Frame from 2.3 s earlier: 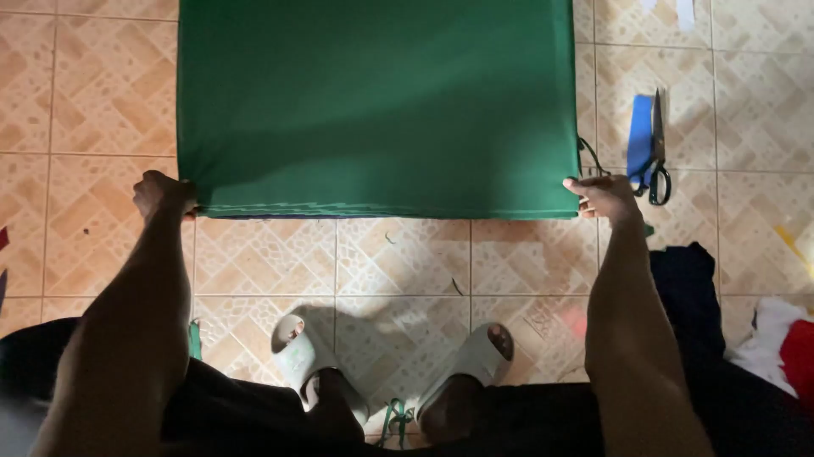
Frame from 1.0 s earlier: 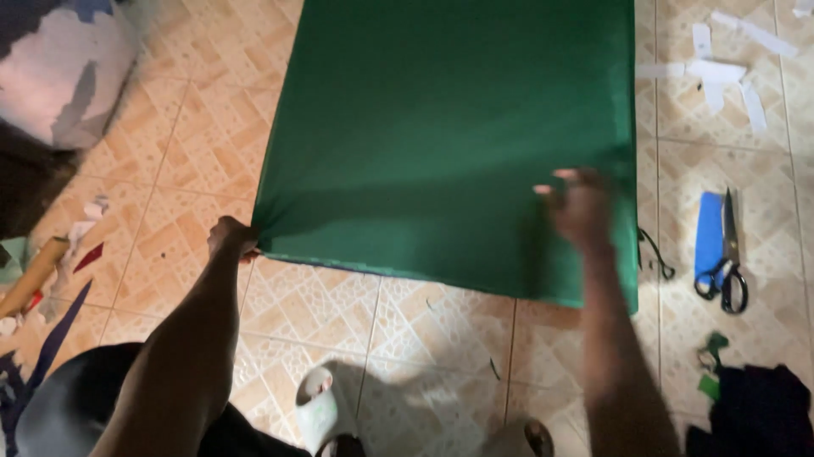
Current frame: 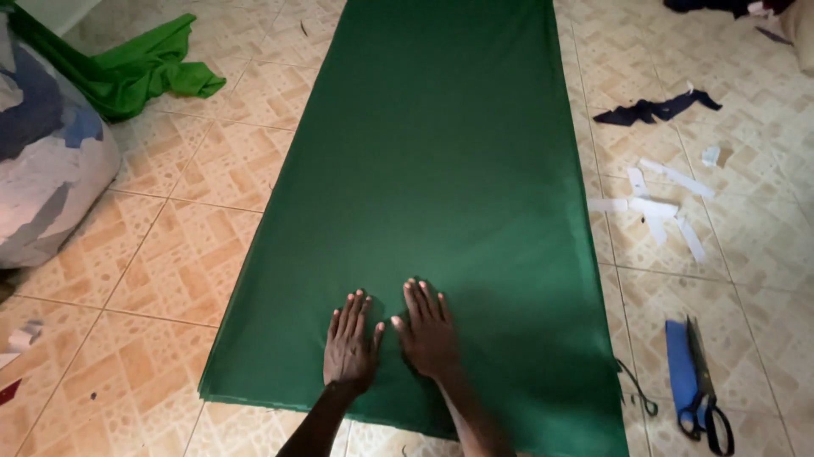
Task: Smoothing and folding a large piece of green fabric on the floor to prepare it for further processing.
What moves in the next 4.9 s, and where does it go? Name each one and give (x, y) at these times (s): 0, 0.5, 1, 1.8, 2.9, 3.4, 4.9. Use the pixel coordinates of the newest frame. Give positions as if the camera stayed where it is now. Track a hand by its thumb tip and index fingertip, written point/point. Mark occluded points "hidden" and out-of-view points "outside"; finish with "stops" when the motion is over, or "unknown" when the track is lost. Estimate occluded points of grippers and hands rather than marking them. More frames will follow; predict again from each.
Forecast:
green fabric sheet: (430, 203) (421, 225) (433, 216) (475, 126) (504, 70) (491, 87) (491, 126)
left hand: (381, 326)/(368, 299) (385, 322)/(368, 292) (389, 316)/(375, 287) (553, 203)/(537, 184) (549, 164)/(548, 152) (585, 160)/(575, 132) (579, 170)/(564, 149)
right hand: (395, 320)/(407, 286) (589, 321)/(615, 301) (565, 231)/(592, 233) (569, 225)/(595, 227) (560, 84)/(562, 74) unknown

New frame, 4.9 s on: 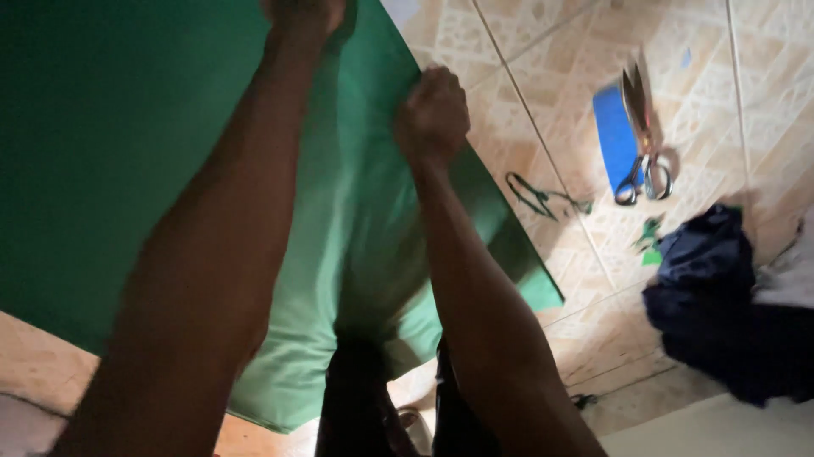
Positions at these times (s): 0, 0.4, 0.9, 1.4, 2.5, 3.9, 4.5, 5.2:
green fabric sheet: (140, 140) (251, 189) (335, 188) (299, 214) (370, 329) (335, 333) (289, 334) (286, 338)
left hand: outside (403, 73)/(348, 29) (408, 72)/(360, 26) (375, 65)/(327, 32) (267, 412)/(238, 416) (241, 415)/(256, 408) stops
right hand: (434, 68)/(428, 82) (526, 252)/(524, 250) (544, 269)/(543, 257) (538, 273)/(544, 264) (531, 254)/(542, 249) (504, 269)/(533, 272) (421, 329)/(430, 314) (420, 334)/(429, 318)

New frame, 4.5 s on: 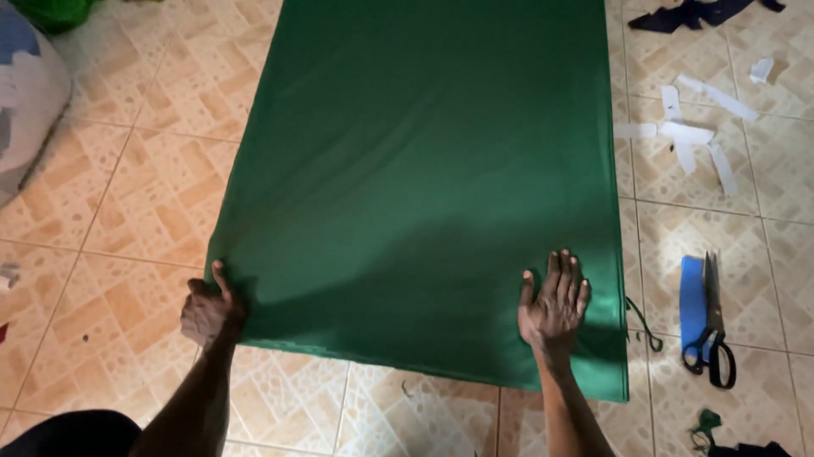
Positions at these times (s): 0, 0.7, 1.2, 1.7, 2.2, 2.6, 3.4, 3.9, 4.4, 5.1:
green fabric sheet: (432, 184) (432, 182) (430, 179) (429, 180) (429, 182) (434, 188) (438, 244) (426, 259) (425, 260) (432, 260)
left hand: (216, 261)/(207, 293) (219, 261)/(207, 291) (217, 261)/(207, 291) (218, 262)/(207, 292) (218, 262)/(208, 292) (218, 263)/(195, 281) (398, 323)/(393, 287) (308, 319)/(259, 297) (302, 319)/(246, 307) (241, 316)/(202, 316)
right hand: (525, 276)/(552, 257) (525, 275)/(553, 255) (526, 275)/(552, 256) (525, 275)/(552, 257) (525, 275)/(552, 257) (525, 279)/(552, 262) (439, 317)/(461, 286) (438, 316)/(459, 286) (451, 315)/(471, 288) (585, 329)/(615, 318)

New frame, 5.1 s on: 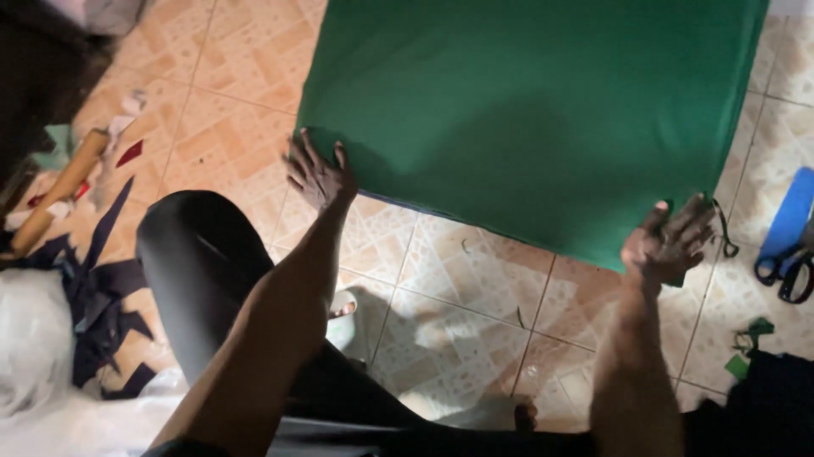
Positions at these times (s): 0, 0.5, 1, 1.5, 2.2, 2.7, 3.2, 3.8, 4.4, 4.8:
left hand: (333, 144)/(300, 140) (391, 305)/(398, 291) unknown
right hand: (665, 200)/(703, 193) (558, 234)/(535, 230) unknown

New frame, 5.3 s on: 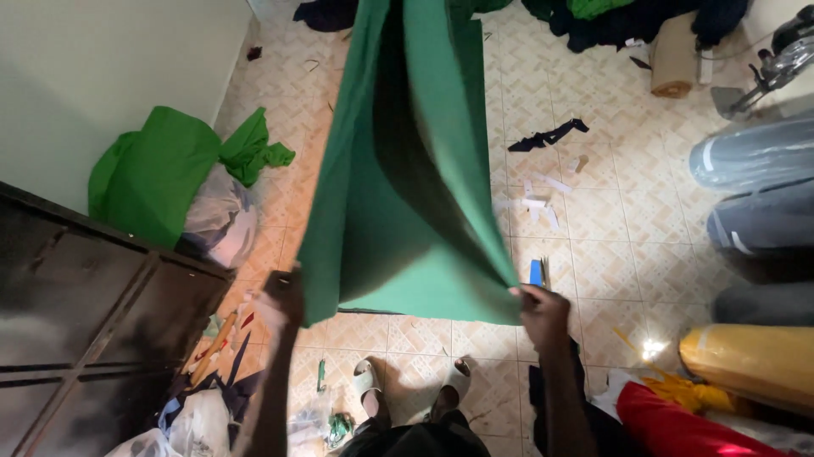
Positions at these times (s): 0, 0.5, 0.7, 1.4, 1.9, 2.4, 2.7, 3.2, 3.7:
green fabric sheet: (407, 152) (460, 150) (455, 148) (458, 159) (415, 189) (421, 218) (440, 216) (446, 223) (438, 223)
left hand: (297, 266)/(295, 280) (199, 242)/(200, 258) (194, 235)/(198, 269) (167, 266)/(164, 300) (382, 301)/(377, 300) (335, 305)/(329, 302) (284, 272)/(277, 273) (389, 298)/(383, 294) (404, 311)/(397, 309)
right hand: (516, 291)/(514, 292) (726, 298)/(727, 305) (734, 280)/(734, 276) (767, 312)/(770, 319) (451, 316)/(454, 309) (490, 320)/(492, 321) (573, 323)/(579, 325) (442, 320)/(446, 318) (409, 330)/(414, 329)

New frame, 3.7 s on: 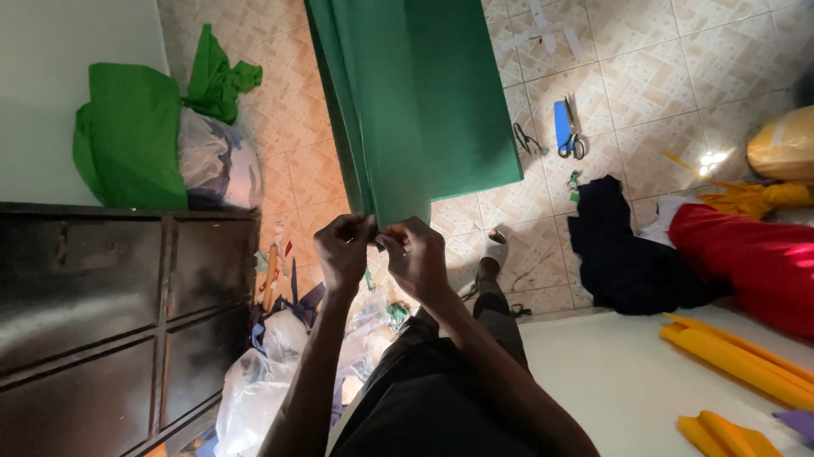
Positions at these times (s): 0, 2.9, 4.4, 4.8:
green fabric sheet: (379, 102) (214, 108) (413, 129) (416, 144)
left hand: (374, 218)/(368, 216) outside (348, 211)/(347, 211) (348, 211)/(348, 210)
right hand: (380, 237)/(385, 235) (488, 136)/(478, 128) (517, 150)/(521, 151) (512, 162)/(520, 161)

